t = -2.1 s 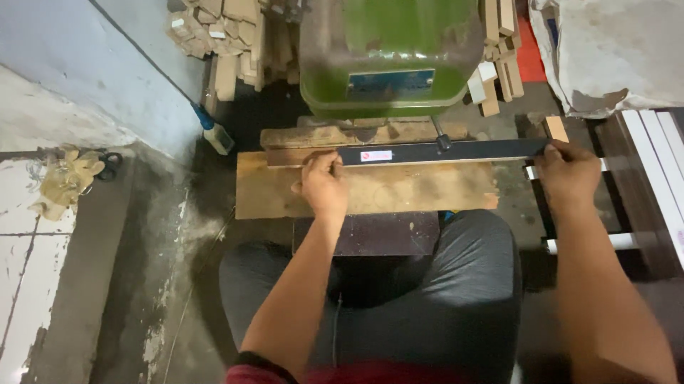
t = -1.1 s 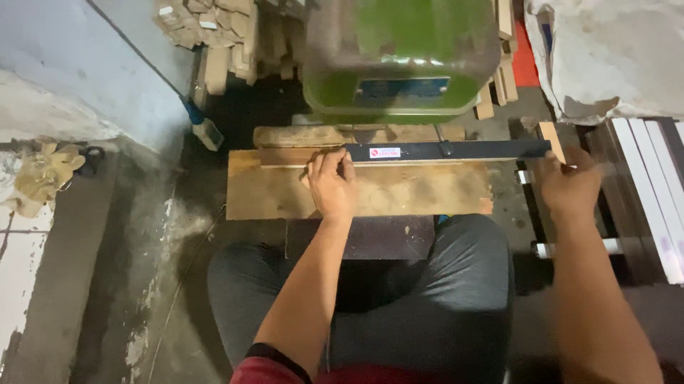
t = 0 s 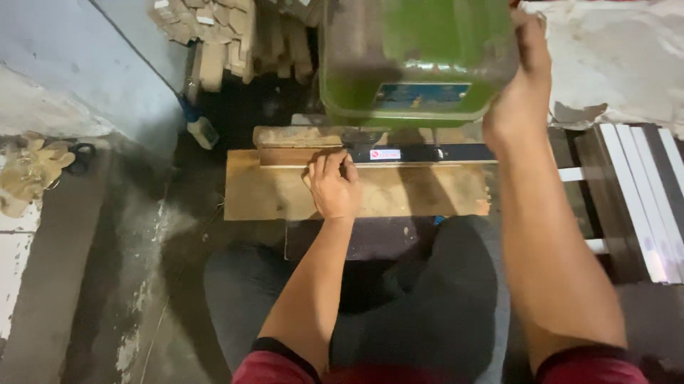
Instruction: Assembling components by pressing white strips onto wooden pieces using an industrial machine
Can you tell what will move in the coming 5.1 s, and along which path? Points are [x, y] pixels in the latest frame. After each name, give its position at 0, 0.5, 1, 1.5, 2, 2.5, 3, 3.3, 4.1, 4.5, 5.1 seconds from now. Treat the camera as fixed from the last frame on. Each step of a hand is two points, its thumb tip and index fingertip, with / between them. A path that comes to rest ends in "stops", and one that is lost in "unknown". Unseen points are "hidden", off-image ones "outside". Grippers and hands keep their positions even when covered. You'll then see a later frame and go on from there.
black-faced wooden strip with sticker: [449, 153] [447, 153] [443, 157] [443, 157] [447, 155] [447, 155] [440, 156] [366, 158] [319, 154] [315, 154] [312, 153]
drill press feed handle with black knobs: [439, 147] [471, 125] [470, 126] [470, 128] [432, 141] [438, 137] [443, 145] [443, 145] [443, 145] [443, 145] [444, 135]
left hand: [347, 158]/[345, 156] [347, 156]/[345, 152] [346, 156]/[347, 148] [348, 155]/[347, 151] [345, 161]/[349, 156] [348, 160]/[349, 155] [339, 158]/[341, 152] [264, 162]/[260, 154] [224, 157]/[212, 154] [351, 166]/[348, 149] [345, 164]/[346, 152]
right hand: [497, 35]/[498, 16] [467, 149]/[476, 118] [465, 150]/[476, 120] [466, 146]/[475, 119] [505, 65]/[503, 51] [457, 133]/[453, 136] [535, 163]/[533, 160] [466, 168]/[466, 162] [412, 161]/[418, 157] [443, 154]/[443, 159] [419, 88]/[414, 86]

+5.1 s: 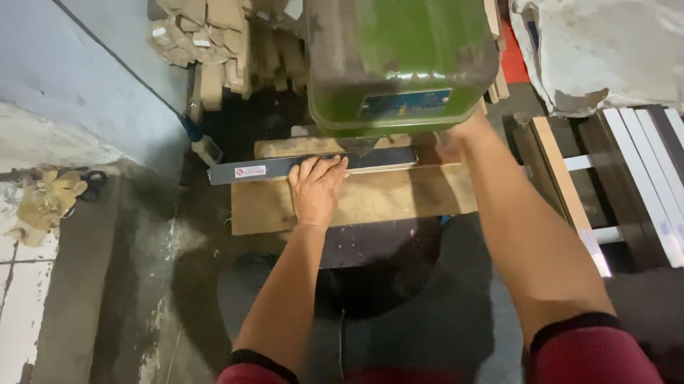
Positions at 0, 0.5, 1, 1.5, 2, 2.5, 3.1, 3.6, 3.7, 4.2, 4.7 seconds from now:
black-faced wooden strip with sticker: [313, 165] [310, 167] [310, 164] [310, 163] [312, 164] [313, 163] [317, 163] [275, 172] stops
drill press feed handle with black knobs: [440, 139] [426, 154] [464, 130] [462, 130] [427, 146] [442, 134] [441, 147] stops
left hand: [346, 174]/[347, 162] [333, 177]/[342, 161] [346, 172]/[341, 160] [345, 173]/[341, 160] [342, 175]/[343, 161] [343, 172]/[343, 160] [241, 172]/[205, 166] [195, 179]/[161, 187] [196, 178]/[161, 185] [281, 176]/[265, 158] [350, 174]/[351, 163]
right hand: [412, 96]/[407, 93] [474, 76]/[470, 36] [466, 155]/[469, 126] [464, 154]/[469, 125] [488, 76]/[497, 55] [445, 133]/[431, 122] [419, 170]/[416, 167] [377, 171]/[376, 168] [378, 169]/[376, 166] [377, 167]/[376, 166] [460, 156]/[446, 167]

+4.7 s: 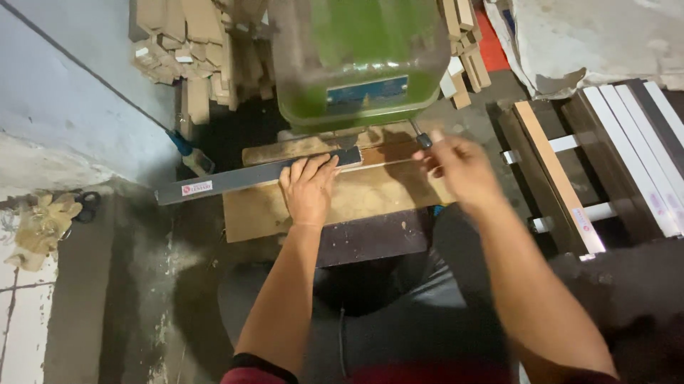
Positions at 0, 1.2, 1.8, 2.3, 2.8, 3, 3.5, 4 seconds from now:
black-faced wooden strip with sticker: [260, 175] [257, 177] [259, 174] [259, 173] [261, 173] [260, 173] [262, 175] [283, 176]
drill press feed handle with black knobs: [422, 139] [401, 138] [436, 118] [440, 108] [423, 139] [424, 128] [423, 139] [423, 139]
left hand: [337, 172]/[337, 161] [331, 173]/[335, 162] [335, 169]/[330, 159] [334, 169]/[333, 161] [334, 172]/[333, 159] [331, 172]/[332, 161] [246, 168]/[237, 154] [191, 195]/[179, 195]
right hand: [437, 143]/[426, 156] [453, 80]/[446, 42] [448, 144]/[438, 115] [444, 115]/[440, 100] [434, 33]/[427, 19] [421, 91]/[420, 85] [408, 162]/[400, 157] [386, 167]/[382, 168]

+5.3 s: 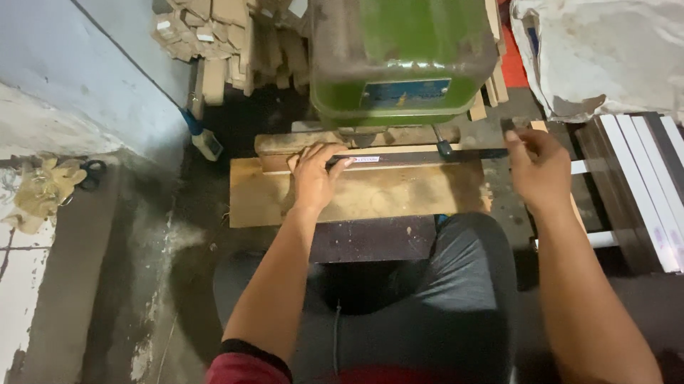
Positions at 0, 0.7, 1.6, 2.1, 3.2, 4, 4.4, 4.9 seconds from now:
black-faced wooden strip with sticker: [422, 157] [424, 153] [425, 156] [317, 159] [295, 158] [296, 157] [296, 157] [256, 194]
drill press feed handle with black knobs: [444, 146] [437, 132] [444, 147] [444, 147] [444, 147] [453, 142] [445, 144] [458, 149]
left hand: [351, 159]/[346, 151] [348, 161]/[347, 149] [347, 161]/[346, 154] [237, 167]/[230, 156] [349, 161]/[345, 147] [349, 160]/[346, 147] [348, 160]/[347, 147] [283, 210]/[325, 173]
right hand: [511, 137]/[509, 136] [429, 138]/[436, 138] [504, 157]/[496, 136] [405, 172]/[408, 157] [391, 161]/[398, 148] [420, 122]/[428, 129] [461, 146]/[443, 145] [515, 230]/[500, 219]

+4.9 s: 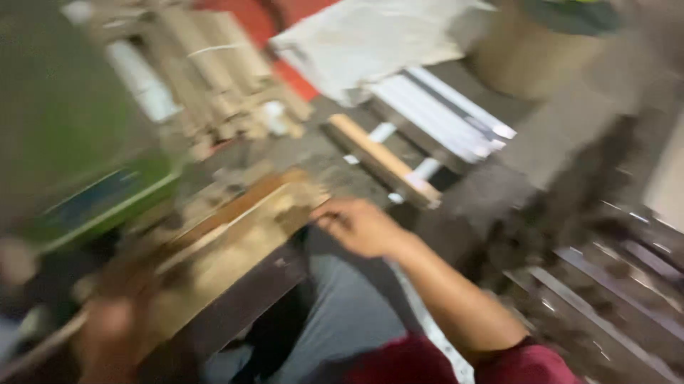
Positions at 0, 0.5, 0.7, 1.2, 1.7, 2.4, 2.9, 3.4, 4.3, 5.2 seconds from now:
black-faced wooden strip with sticker: [53, 343] [270, 302] [374, 268] outside outside outside outside outside hidden hidden
orange-tan wooden strip with sticker: [383, 158] [383, 158] [383, 158] [383, 158] [383, 158] [383, 158] [383, 158] [383, 158] [380, 155] [363, 170]
left hand: [128, 331]/[149, 272] [240, 311]/[265, 272] [360, 288]/[398, 246] outside outside outside outside outside [389, 190]/[389, 192] [283, 231]/[281, 212]
right hand: [322, 223]/[311, 220] [381, 363]/[349, 291] [474, 317]/[464, 261] outside outside outside outside outside [413, 196]/[421, 188] [392, 155]/[394, 152]

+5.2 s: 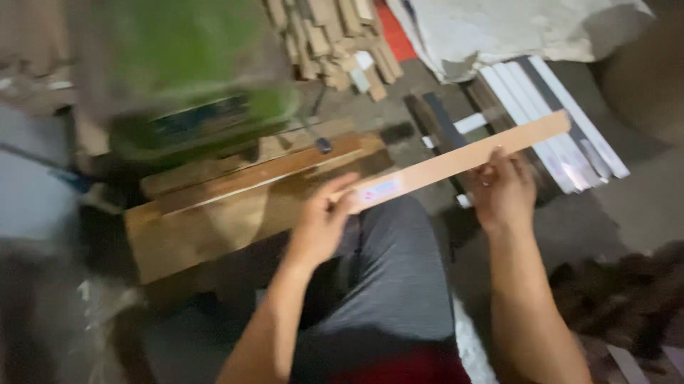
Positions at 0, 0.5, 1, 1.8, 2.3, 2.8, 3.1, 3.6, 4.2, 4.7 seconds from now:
orange-tan wooden strip with sticker: [460, 160] [280, 174] [267, 166] [261, 167] stops
left hand: [351, 202]/[354, 181] [160, 211]/[163, 219] [156, 202]/[152, 199] [156, 205]/[151, 200] [157, 204]/[152, 199] [153, 204]/[150, 200] [158, 212]/[142, 205] [246, 191]/[239, 174] [240, 186]/[238, 174] [239, 189]/[239, 176]
right hand: [494, 151]/[496, 147] [367, 145]/[378, 144] [358, 141]/[364, 137] [359, 143]/[361, 139] [359, 140]/[361, 138] [359, 142]/[361, 139] [356, 143]/[361, 139] [359, 142]/[363, 139] [350, 131]/[353, 137] [307, 125]/[298, 125]

